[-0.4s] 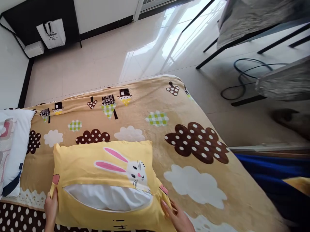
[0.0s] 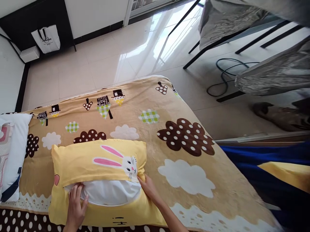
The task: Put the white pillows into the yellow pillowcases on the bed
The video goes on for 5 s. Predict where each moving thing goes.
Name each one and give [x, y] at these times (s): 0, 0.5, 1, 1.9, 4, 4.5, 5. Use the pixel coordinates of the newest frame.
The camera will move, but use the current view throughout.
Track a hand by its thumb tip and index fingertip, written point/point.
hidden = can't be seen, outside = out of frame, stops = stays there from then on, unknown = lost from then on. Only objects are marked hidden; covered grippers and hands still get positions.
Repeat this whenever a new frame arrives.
yellow bunny pillowcase: [102, 182] [103, 183] [103, 182] [100, 182] [101, 176] stops
white pillow: [106, 192] [105, 191] [104, 189] [106, 182] [105, 187] [102, 183] [105, 186]
left hand: [83, 196]/[82, 186] [94, 208]/[94, 198] [88, 205]/[90, 199] [89, 187]/[94, 179] [92, 203]/[95, 190] [96, 199]/[94, 180] [87, 203]/[90, 189]
right hand: [137, 173]/[138, 174] [136, 209]/[124, 189] [143, 210]/[128, 192] [132, 191]/[124, 185] unknown

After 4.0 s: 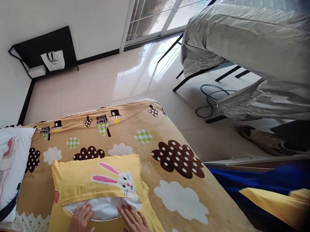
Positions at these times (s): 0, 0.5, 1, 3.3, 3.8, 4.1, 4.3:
yellow bunny pillowcase: [99, 197] [99, 195] [99, 197] [102, 203] [106, 218] [105, 212] [109, 216]
white pillow: [103, 208] [100, 204] [103, 207] [103, 197] outside [107, 230] outside
left hand: [90, 227]/[93, 212] [94, 222]/[93, 200] [84, 226]/[88, 210] [58, 207]/[56, 209] [49, 200]/[49, 200] unknown

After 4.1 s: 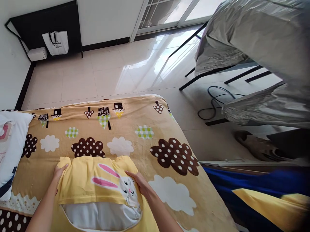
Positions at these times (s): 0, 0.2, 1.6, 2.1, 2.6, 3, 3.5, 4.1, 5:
yellow bunny pillowcase: [99, 200] [103, 203] [97, 197] [99, 193] [96, 196] [101, 200] stops
white pillow: [100, 216] [103, 222] [100, 212] [99, 195] [97, 202] [101, 209] [102, 208] [104, 211] [104, 210]
right hand: [128, 174]/[125, 173] [136, 178]/[137, 177] [130, 215]/[126, 210] unknown

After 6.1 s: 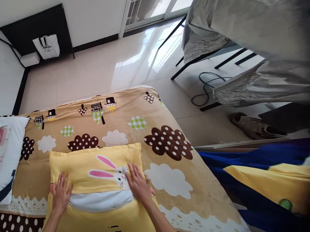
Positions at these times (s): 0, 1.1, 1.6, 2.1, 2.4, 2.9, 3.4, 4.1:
yellow bunny pillowcase: [98, 190] hidden [96, 179] [95, 179] [94, 179] [96, 174] [100, 175] [96, 173]

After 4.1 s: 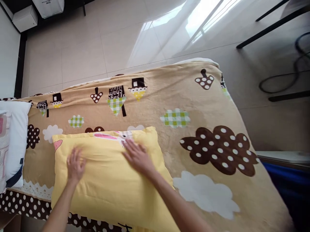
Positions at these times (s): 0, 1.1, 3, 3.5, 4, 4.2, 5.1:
yellow bunny pillowcase: [110, 177] [110, 178] hidden [106, 182] [107, 187] [109, 185] [109, 181]
left hand: [84, 159]/[81, 150] [57, 193]/[56, 190] unknown
right hand: [125, 154]/[122, 144] [188, 222]/[185, 218] unknown

